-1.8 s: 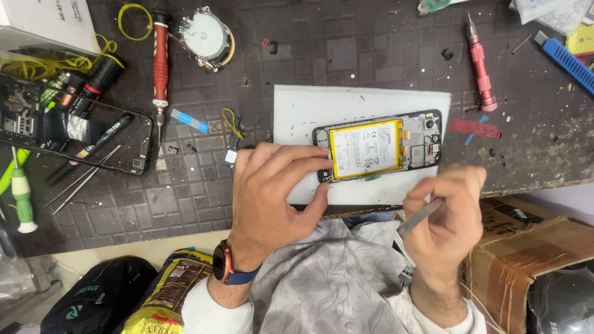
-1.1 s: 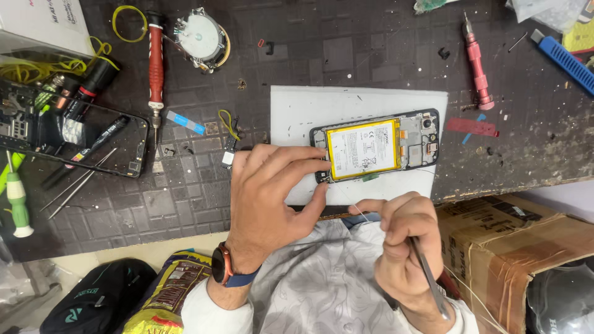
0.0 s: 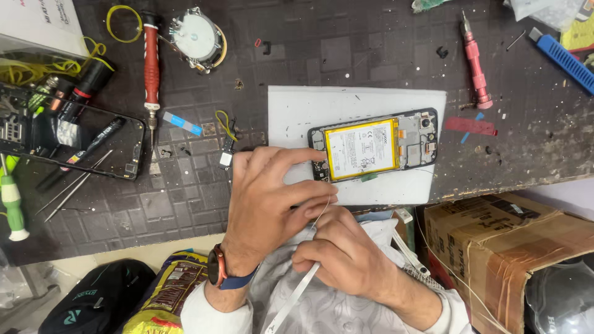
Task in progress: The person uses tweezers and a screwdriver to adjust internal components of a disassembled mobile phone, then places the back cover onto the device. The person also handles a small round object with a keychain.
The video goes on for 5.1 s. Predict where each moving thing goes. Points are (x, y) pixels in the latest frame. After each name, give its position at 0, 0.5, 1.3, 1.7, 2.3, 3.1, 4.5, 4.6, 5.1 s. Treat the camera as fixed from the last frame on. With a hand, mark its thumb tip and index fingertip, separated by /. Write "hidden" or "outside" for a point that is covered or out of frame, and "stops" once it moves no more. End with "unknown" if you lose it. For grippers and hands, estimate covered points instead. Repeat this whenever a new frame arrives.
metal tweezers: (299, 289) (438, 172) (407, 217) (408, 215) (408, 212) (385, 212) (389, 210) (388, 211) (377, 203)
thin antenna cable: (324, 208) (348, 199) (381, 187) (354, 190) (342, 184) (335, 182) (336, 183) (336, 183) (360, 192)
left hand: (323, 202)/(328, 192) (318, 181)/(316, 174) (310, 177)/(314, 161) (316, 184)/(324, 178) (310, 181)/(320, 170) (316, 184)/(324, 175) (312, 185)/(321, 179) (313, 187)/(321, 179) (324, 184)/(321, 178)
right hand: (294, 261)/(302, 252) (403, 183)/(433, 157) (403, 204)/(406, 198) (426, 220)/(422, 206) (370, 194)/(371, 189) (348, 189)/(353, 185) (349, 189)/(355, 188) (348, 190)/(353, 188) (390, 210)/(392, 203)

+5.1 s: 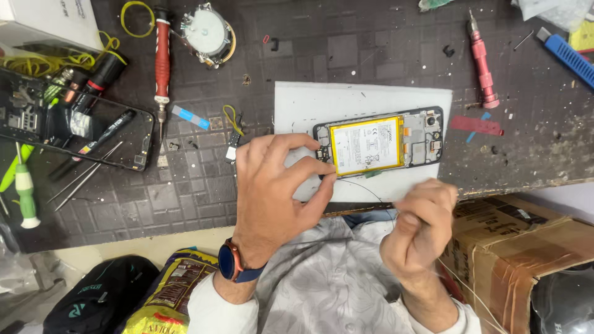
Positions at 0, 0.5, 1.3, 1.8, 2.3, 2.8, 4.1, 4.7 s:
metal tweezers: (381, 200) (372, 193) (378, 185) (387, 195) (396, 207) (397, 207) (426, 195) (441, 195)
thin antenna cable: (364, 187) (358, 177) (360, 174) (390, 179) (367, 175) (365, 175) (374, 171) (378, 170)
left hand: (329, 179)/(326, 173) (331, 179)/(329, 172) (330, 181)/(337, 171) stops
right hand: (394, 206)/(396, 199) (371, 192)/(374, 186) (375, 185)/(382, 179) (465, 217)/(452, 204) (373, 195)/(389, 191) (373, 192)/(376, 185) (401, 185)/(402, 180) (415, 184)/(419, 177)

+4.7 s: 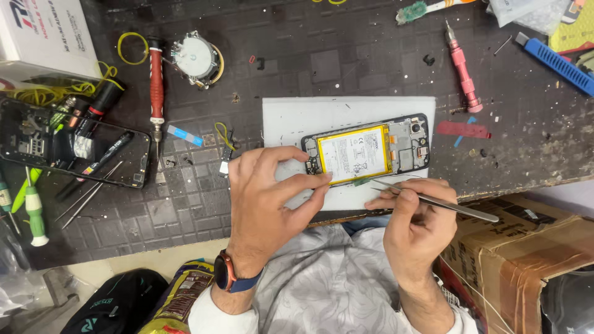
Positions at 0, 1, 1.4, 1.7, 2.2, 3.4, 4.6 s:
metal tweezers: (434, 201) (445, 193) (446, 189) (448, 189) (449, 187) (354, 218) (336, 222)
left hand: (323, 190)/(325, 179) (316, 190)/(319, 180) (317, 192)/(320, 182) (317, 194)/(320, 183) (316, 199)/(318, 179) (323, 198)/(294, 168) (316, 192)/(301, 173)
right hand: (407, 191)/(411, 184) (418, 185)/(420, 180) (419, 182)/(419, 178) (423, 181)/(422, 178) (423, 179)/(423, 175) (332, 227)/(345, 193) (328, 219)/(338, 216)

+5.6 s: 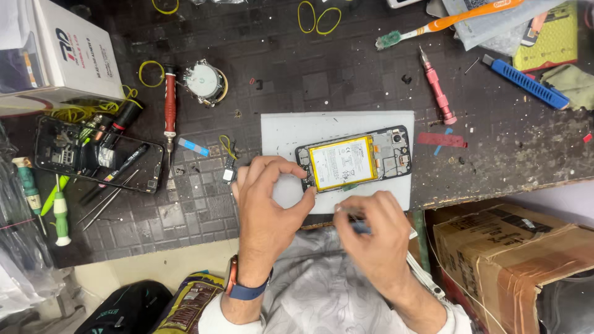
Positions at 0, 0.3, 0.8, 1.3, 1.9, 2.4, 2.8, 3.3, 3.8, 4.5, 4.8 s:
metal tweezers: (356, 219) (371, 204) (369, 200) (441, 214) (380, 202) (377, 200) (376, 202) (375, 201) (376, 207) stops
right hand: (341, 211)/(347, 206) (351, 194)/(361, 189) (349, 188)/(360, 185) (414, 210)/(412, 202) (354, 202)/(369, 193) (349, 199)/(364, 190) (348, 199)/(362, 192) (348, 199)/(363, 192) (348, 201)/(364, 194) stops

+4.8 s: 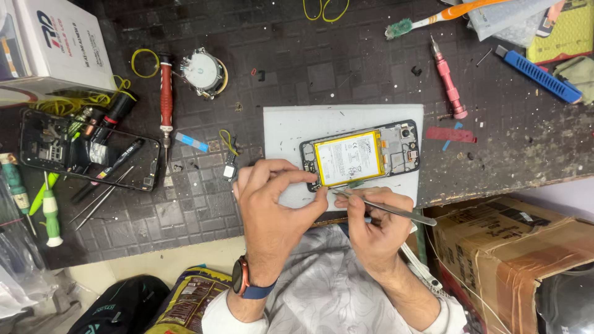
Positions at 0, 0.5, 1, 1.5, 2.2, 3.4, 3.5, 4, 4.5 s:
metal tweezers: (385, 208) (392, 205) (396, 206) (400, 201) (419, 197) (462, 201) (469, 207) (406, 177) (401, 181)
right hand: (354, 200)/(373, 195) (358, 196)/(377, 190) (362, 193)/(378, 190) (366, 191)/(376, 186) (383, 187)/(392, 184) (428, 191)/(431, 187) (452, 199)/(440, 199) (389, 181)/(399, 171) (390, 184)/(396, 174)

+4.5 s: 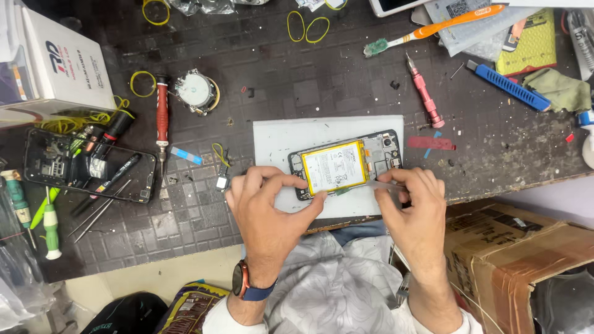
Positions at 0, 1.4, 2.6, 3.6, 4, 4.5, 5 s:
metal tweezers: (390, 186) (407, 185) (429, 194) (475, 127) stops
right hand: (379, 190)/(384, 180) (384, 192)/(390, 185) (384, 186)/(390, 181) (471, 83)/(475, 76) (450, 72)/(458, 67) (460, 57)/(464, 61) (464, 70)/(467, 68)

